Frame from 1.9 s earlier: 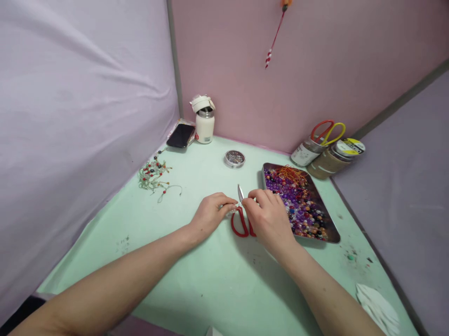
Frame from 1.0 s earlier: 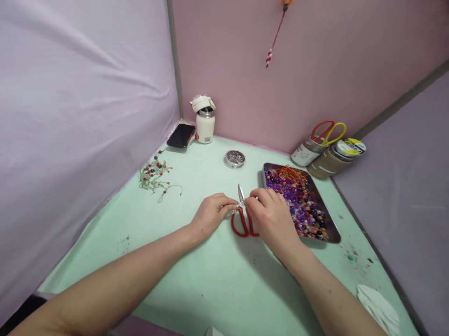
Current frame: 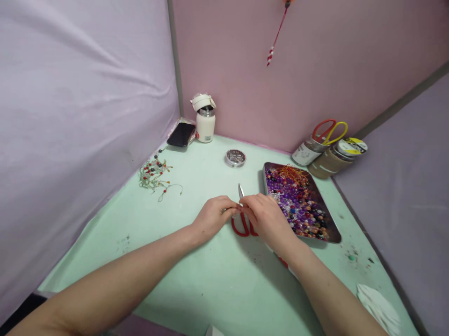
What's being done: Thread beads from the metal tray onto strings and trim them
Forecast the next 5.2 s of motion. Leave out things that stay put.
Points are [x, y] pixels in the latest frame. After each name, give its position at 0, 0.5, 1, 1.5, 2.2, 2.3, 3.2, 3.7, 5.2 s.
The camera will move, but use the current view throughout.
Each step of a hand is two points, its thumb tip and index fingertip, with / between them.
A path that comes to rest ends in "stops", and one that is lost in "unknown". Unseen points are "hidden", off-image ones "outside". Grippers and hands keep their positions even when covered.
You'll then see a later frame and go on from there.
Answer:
left hand: [237, 210]/[243, 212] [239, 211]/[241, 207] [238, 201]/[238, 206] [232, 193]/[230, 197] [228, 190]/[227, 195] [227, 189]/[225, 194] [239, 201]/[237, 199] [241, 207]/[243, 207] [238, 200]/[238, 202]
right hand: [244, 207]/[242, 209] [243, 207]/[238, 209] [244, 205]/[239, 205] [243, 204]/[236, 203] [242, 205]/[242, 210] [243, 205]/[242, 211] [243, 202]/[240, 206] [243, 202]/[242, 208] [236, 202]/[237, 208]

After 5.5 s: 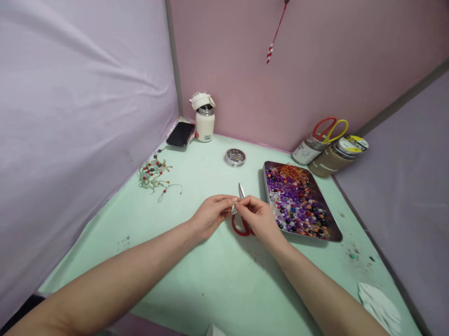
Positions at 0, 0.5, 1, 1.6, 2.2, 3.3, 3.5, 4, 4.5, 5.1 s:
clear beaded string: [234, 210] [230, 210] [229, 210] [230, 207] [229, 208] [240, 204] [238, 207] [234, 212] [235, 212] [238, 219]
left hand: [238, 200]/[239, 202] [239, 200]/[239, 203] [233, 193]/[233, 196] [221, 184]/[220, 184] [222, 184]/[220, 184] [240, 199]/[240, 201] [244, 204]/[244, 206] [241, 201]/[242, 204] [242, 200]/[240, 203] [247, 204]/[243, 208]
right hand: [236, 204]/[239, 211] [234, 207]/[236, 209] [235, 211]/[234, 213] [231, 212]/[235, 204] [231, 210]/[236, 204] [244, 199]/[240, 197] [242, 200]/[242, 205] [244, 197]/[243, 200] [287, 180]/[285, 181] [283, 191]/[280, 195]

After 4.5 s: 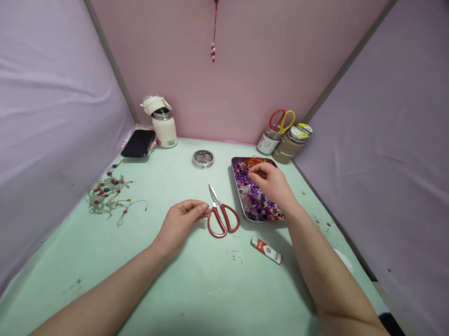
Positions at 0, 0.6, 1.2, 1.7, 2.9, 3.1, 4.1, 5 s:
clear beaded string: [203, 218] [208, 225] [207, 226] [203, 228] [200, 229] [200, 230] [204, 218] [206, 218]
small bead: hidden hidden hidden [216, 197] [209, 203] [209, 205] hidden hidden
right hand: [250, 175]/[248, 176] [252, 185]/[250, 189] [251, 186]/[249, 189] [220, 196]/[218, 195] [213, 202]/[214, 201] [212, 203]/[213, 202] [256, 179]/[253, 180] [249, 188]/[247, 193]

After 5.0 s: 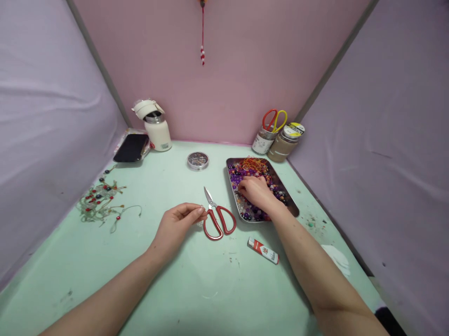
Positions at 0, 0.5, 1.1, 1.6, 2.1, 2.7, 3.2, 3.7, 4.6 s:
clear beaded string: [201, 222] [197, 222] [194, 221] [194, 222] [199, 217] stops
small bead: hidden [232, 185] [208, 201] [207, 203] [206, 205] [206, 209] hidden hidden hidden
right hand: [244, 189]/[243, 194] [235, 185]/[235, 188] [209, 201]/[210, 203] [208, 203]/[209, 204] [208, 203]/[208, 206] [207, 206]/[207, 203] [204, 207]/[205, 211] [206, 206]/[207, 212] [202, 208]/[203, 213]

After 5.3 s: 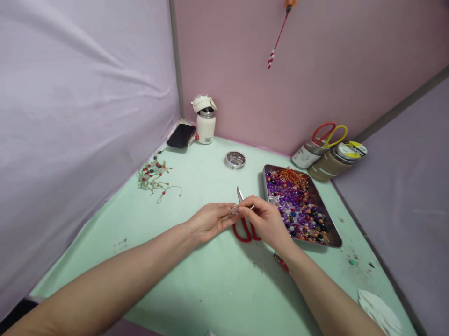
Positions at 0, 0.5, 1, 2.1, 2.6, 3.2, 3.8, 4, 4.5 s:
right hand: [241, 207]/[237, 211] [246, 204]/[241, 202] [246, 205]/[243, 207] stops

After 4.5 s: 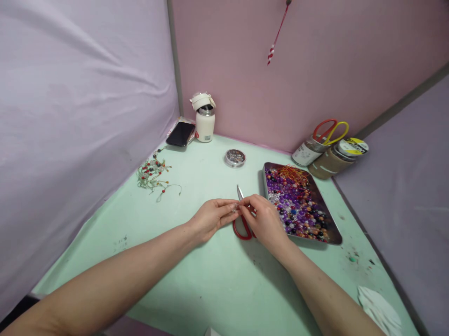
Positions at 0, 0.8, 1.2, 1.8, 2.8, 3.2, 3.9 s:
clear beaded string: [234, 208] [235, 206] [234, 206] [239, 221] [239, 227] stops
left hand: [238, 206]/[242, 204] [236, 202]/[240, 202] [237, 203]/[239, 202] [248, 219]/[249, 225] [249, 228]/[249, 234] [244, 230]/[247, 236] [248, 220]/[250, 228]
right hand: [242, 206]/[240, 208] [242, 205]/[242, 206] [242, 206]/[240, 208] [242, 209]/[237, 212] [238, 219]/[238, 221] [239, 218]/[238, 222] [246, 199]/[247, 205]

